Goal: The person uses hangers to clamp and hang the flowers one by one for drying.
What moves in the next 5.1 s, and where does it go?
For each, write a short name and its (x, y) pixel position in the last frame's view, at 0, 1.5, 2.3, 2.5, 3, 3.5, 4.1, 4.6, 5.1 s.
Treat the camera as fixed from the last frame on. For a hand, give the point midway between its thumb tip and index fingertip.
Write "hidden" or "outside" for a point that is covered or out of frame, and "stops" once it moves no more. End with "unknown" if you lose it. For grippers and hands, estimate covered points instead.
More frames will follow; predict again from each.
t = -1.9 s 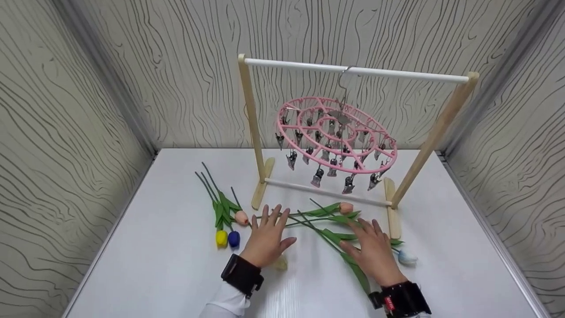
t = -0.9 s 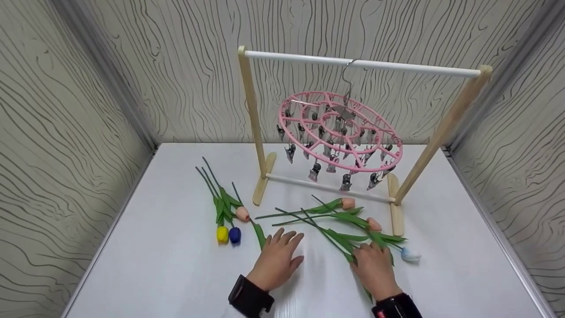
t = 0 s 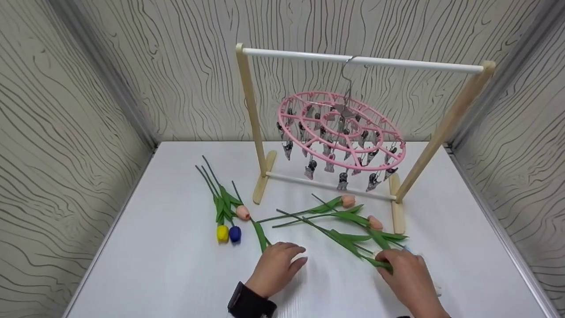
light blue tulip: (371, 260) (326, 249) (321, 233) (316, 223) (313, 202) (315, 196) (318, 196) (323, 197) (327, 197)
left hand: (313, 262) (329, 241) (324, 227) (320, 217) (316, 195) (317, 186) (321, 188) (327, 188) (330, 186)
right hand: (381, 274) (339, 266) (347, 234) (349, 206) (339, 186) (338, 189) (348, 184) stops

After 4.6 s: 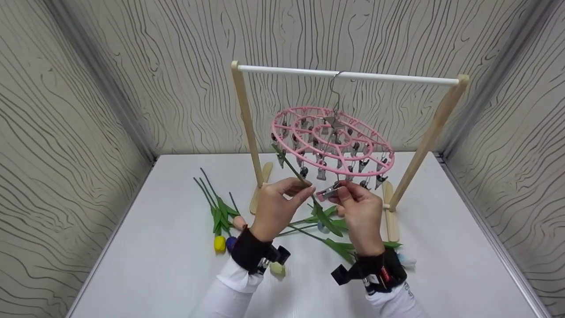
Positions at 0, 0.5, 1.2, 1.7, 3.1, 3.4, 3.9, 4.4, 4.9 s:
left hand: (319, 196) (322, 194) (324, 195) (322, 198) (295, 219) (284, 235) (287, 251) (294, 264) (301, 268)
right hand: (343, 191) (342, 191) (337, 195) (346, 196) (365, 237) (367, 243) (365, 253) (366, 263) (371, 269)

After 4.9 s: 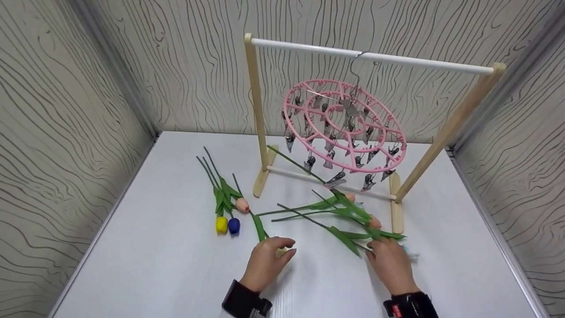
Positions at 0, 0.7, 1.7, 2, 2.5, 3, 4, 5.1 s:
cream white tulip: (334, 231) (340, 238) (334, 252) (325, 252) (322, 245) (326, 244) (328, 252) (336, 241)
left hand: (303, 254) (309, 258) (324, 256) (326, 257) (327, 248) (332, 250) (337, 264) (312, 210)
right hand: (373, 259) (381, 271) (379, 282) (365, 281) (357, 273) (361, 258) (337, 249) (346, 244)

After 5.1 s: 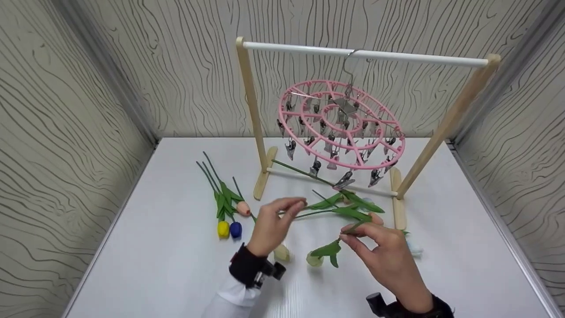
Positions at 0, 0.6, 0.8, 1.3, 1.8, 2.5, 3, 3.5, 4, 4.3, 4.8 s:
cream white tulip: (337, 242) (345, 239) (344, 239) (347, 237) (349, 230) (355, 207) (352, 207) (351, 207) (347, 206) (347, 205) (344, 200)
left hand: (313, 211) (323, 172) (329, 174) (337, 185) (341, 191) (345, 198) (345, 200) (345, 199) (345, 197) (345, 198) (342, 191)
right hand: (348, 243) (354, 239) (354, 239) (357, 236) (360, 229) (370, 211) (368, 208) (369, 208) (367, 206) (366, 207) (361, 208)

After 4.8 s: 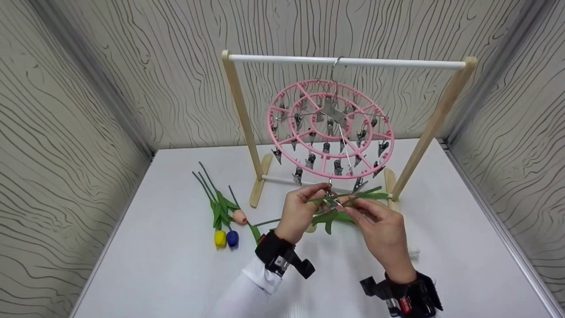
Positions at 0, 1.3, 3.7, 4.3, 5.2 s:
peach pink tulip: (334, 215) (334, 215) (332, 224) (338, 222) (327, 241)
left hand: (334, 196) (296, 211) (299, 257) (302, 247) (322, 234)
right hand: (353, 212) (378, 230) (340, 229) (345, 231) (328, 248)

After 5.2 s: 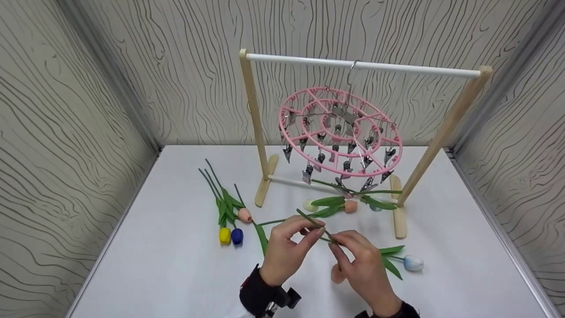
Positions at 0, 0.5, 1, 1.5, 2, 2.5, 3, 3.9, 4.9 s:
peach pink tulip: (335, 242) (345, 241) (355, 242) (355, 241) (357, 241) (364, 234) (366, 218) (368, 216) (364, 213)
left hand: (330, 235) (304, 188) (313, 167) (326, 175) (338, 187) (356, 198) (359, 202) stops
right hand: (334, 249) (345, 248) (354, 249) (356, 249) (358, 248) (365, 237) (370, 220) stops

